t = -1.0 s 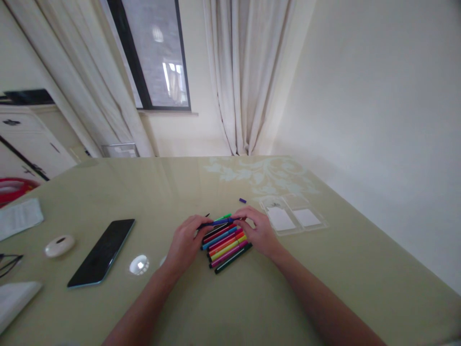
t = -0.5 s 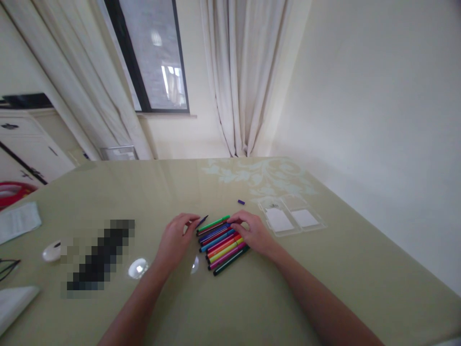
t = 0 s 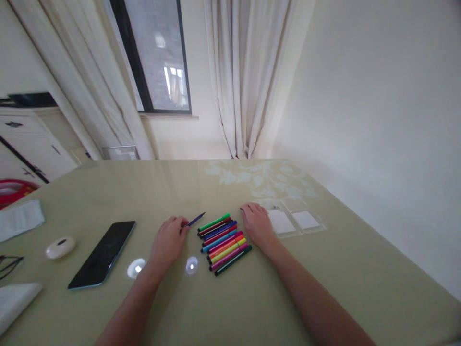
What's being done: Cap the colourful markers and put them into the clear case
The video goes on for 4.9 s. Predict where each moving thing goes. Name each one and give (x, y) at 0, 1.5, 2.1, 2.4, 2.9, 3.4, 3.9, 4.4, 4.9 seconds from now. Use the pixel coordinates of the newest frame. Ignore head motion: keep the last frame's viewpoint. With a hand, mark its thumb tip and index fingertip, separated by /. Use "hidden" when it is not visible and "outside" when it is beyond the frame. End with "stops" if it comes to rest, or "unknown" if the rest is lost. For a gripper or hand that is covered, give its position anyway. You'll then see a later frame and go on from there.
clear plastic case: (293, 219) (293, 219) (292, 218) (293, 218) (276, 220) (259, 224) (264, 229) (271, 234) (271, 234)
dark green marker: (233, 260) (233, 260) (233, 260) (236, 258) (218, 241) (212, 233) (213, 229) (236, 225) (240, 222)
pink marker: (229, 257) (229, 257) (229, 257) (231, 254) (219, 239) (209, 228) (208, 231) stops
yellow marker: (228, 252) (228, 252) (228, 252) (229, 250) (215, 235) (209, 226) (206, 229) stops
orange marker: (225, 248) (225, 248) (225, 248) (227, 245) hidden hidden hidden (203, 227) (203, 227)
light blue marker: (220, 241) (220, 241) (220, 241) (221, 239) hidden hidden hidden (201, 221) (201, 221)
bright green marker: (214, 223) (214, 223) (214, 223) (214, 223) (207, 215) (200, 209) stops
purple marker: (193, 222) (218, 225) (201, 219) (200, 223) (196, 216) (191, 210) stops
purple marker cap: (242, 209) (234, 220) (213, 214) (213, 217) (209, 210) (204, 202) stops
left hand: (186, 225)/(187, 226) (213, 227)/(217, 225) (194, 219)/(197, 220) (234, 245)/(229, 221) (224, 235)/(216, 213) (216, 229)/(210, 207) (213, 226)/(210, 228) (232, 235)/(235, 226) (235, 239)/(235, 228)
right hand: (245, 214)/(240, 209) (235, 222)/(237, 221) (280, 201)/(281, 198) (284, 207)/(287, 207) (270, 210)/(271, 207) (258, 217)/(254, 209) (262, 218)/(258, 215) (242, 214)/(239, 208) (246, 209)/(245, 203)

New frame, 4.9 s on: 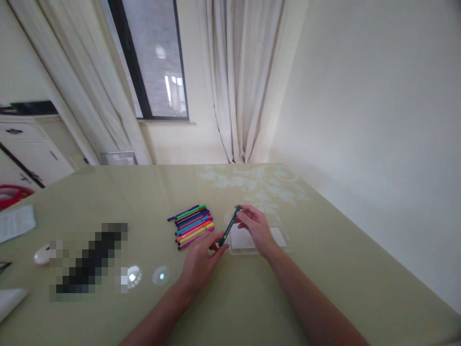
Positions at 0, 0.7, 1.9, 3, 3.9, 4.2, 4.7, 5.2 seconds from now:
dark green marker: (230, 226) (233, 237) (222, 241) stops
pink marker: (196, 238) (196, 238) (198, 237) (223, 234) (234, 238) (234, 240) (232, 241) (225, 241)
left hand: (226, 243)/(226, 232) (233, 265)/(236, 241) (204, 232)/(202, 233) (227, 242)/(226, 234) (232, 263)/(241, 245) (233, 263)/(243, 244) (231, 253)/(235, 239) (206, 234)/(203, 237)
right hand: (237, 213)/(236, 207) (235, 222)/(231, 215) (236, 221)/(232, 219) (234, 214)/(238, 211) (235, 222)/(233, 219) (235, 225)/(232, 225) (235, 225)/(233, 226) (239, 216)/(238, 219)

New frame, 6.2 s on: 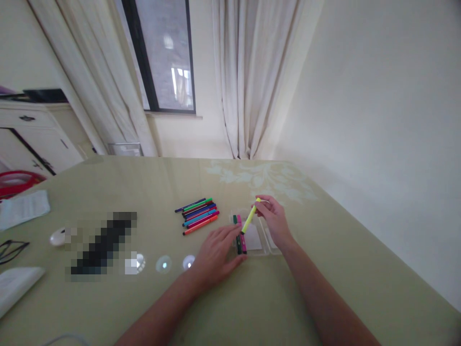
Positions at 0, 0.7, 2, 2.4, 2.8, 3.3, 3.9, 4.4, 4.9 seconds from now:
clear plastic case: (265, 235) (265, 235) (260, 236) (256, 235) stops
yellow marker: (250, 217) (244, 235) (238, 236) stops
orange marker: (201, 225) (201, 225) (254, 223) (244, 233) (243, 234) stops
magenta marker: (202, 221) (202, 221) (202, 221) (202, 221) (202, 221) (205, 220) (234, 227) (253, 222) (246, 236)
left hand: (243, 256)/(244, 231) (238, 258)/(248, 240) (243, 260)/(248, 242) (239, 256)/(249, 240) (242, 255)/(249, 243) (202, 221)/(200, 220) (231, 235)/(233, 228) (241, 258)/(246, 234) (240, 257)/(250, 247)
right hand: (254, 203)/(255, 199) (241, 221)/(241, 225) (253, 205)/(252, 203) (242, 218)/(239, 216) (242, 222)/(242, 227) (242, 225)/(237, 224) (238, 222)/(233, 225) (254, 211)/(253, 204) (246, 225)/(241, 218)

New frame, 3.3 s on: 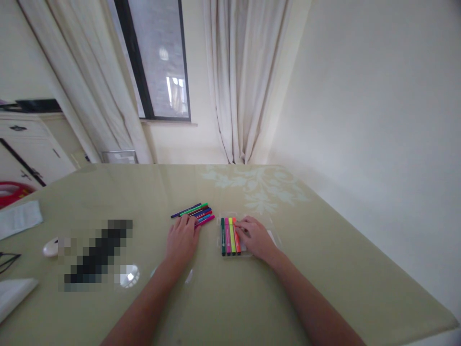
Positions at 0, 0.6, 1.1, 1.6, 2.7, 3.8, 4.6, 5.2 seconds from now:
magenta marker: (200, 224) (228, 229) (247, 223) (239, 236) stops
light blue marker: (194, 223) (194, 223) (194, 223) (194, 223) (207, 222) (241, 236) stops
left hand: (197, 225)/(196, 225) (226, 237)/(228, 231) (236, 260)/(241, 236) (235, 259)/(245, 249) (205, 223)/(204, 224) (237, 264)/(245, 242) (238, 262)/(245, 245) (236, 262)/(245, 247)
right hand: (237, 228)/(232, 227) (232, 224)/(228, 228) (248, 213)/(248, 207) (240, 227)/(236, 221) (238, 225)/(234, 225) (240, 225)/(239, 219) (241, 230)/(237, 229) (248, 231)/(239, 231)

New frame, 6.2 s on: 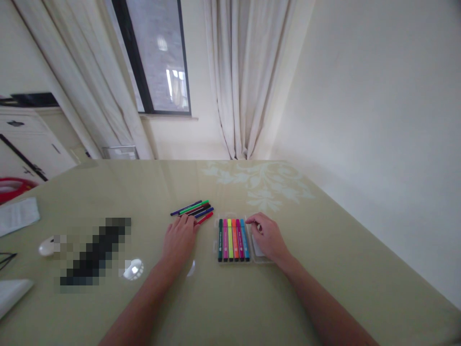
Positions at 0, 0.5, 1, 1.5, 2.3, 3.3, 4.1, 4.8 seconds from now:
clear plastic case: (251, 241) (251, 241) (250, 242) (244, 242) (242, 242) (238, 245) stops
red marker: (199, 222) (237, 234) (251, 228) (249, 241) (246, 241) (242, 245) stops
dark blue marker: (197, 215) (197, 215) (197, 215) (197, 215) (197, 215) (236, 234) (251, 237) (247, 246)
left hand: (196, 223)/(196, 226) (235, 240)/(237, 243) (241, 252)/(242, 247) (240, 268)/(240, 246) (244, 266)/(251, 248) (233, 238)/(235, 241) (244, 269)/(240, 241) (244, 271)/(253, 258)
right hand: (254, 224)/(246, 225) (244, 220)/(241, 222) (256, 212)/(253, 208) (248, 224)/(244, 218) (245, 229)/(242, 231) (239, 226)/(239, 227) (246, 222)/(247, 215) (241, 231)/(241, 227)

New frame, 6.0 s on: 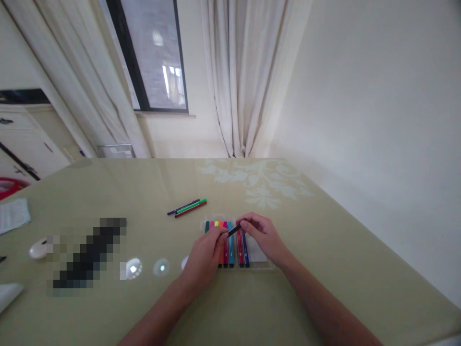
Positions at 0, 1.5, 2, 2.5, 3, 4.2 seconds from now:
black marker: (230, 233) (249, 245) stops
brown marker: (191, 210) (191, 210) (191, 210) (189, 218) (235, 229) (254, 225)
left hand: (226, 233)/(231, 236) (242, 269)/(252, 251) (198, 222)/(201, 212) (185, 219)/(184, 220) (230, 235)/(234, 236) (256, 270)/(246, 229)
right hand: (241, 222)/(237, 223) (245, 228)/(246, 228) (245, 225)/(247, 229) (245, 222)/(246, 228) (240, 222)/(239, 224) (256, 208)/(254, 203)

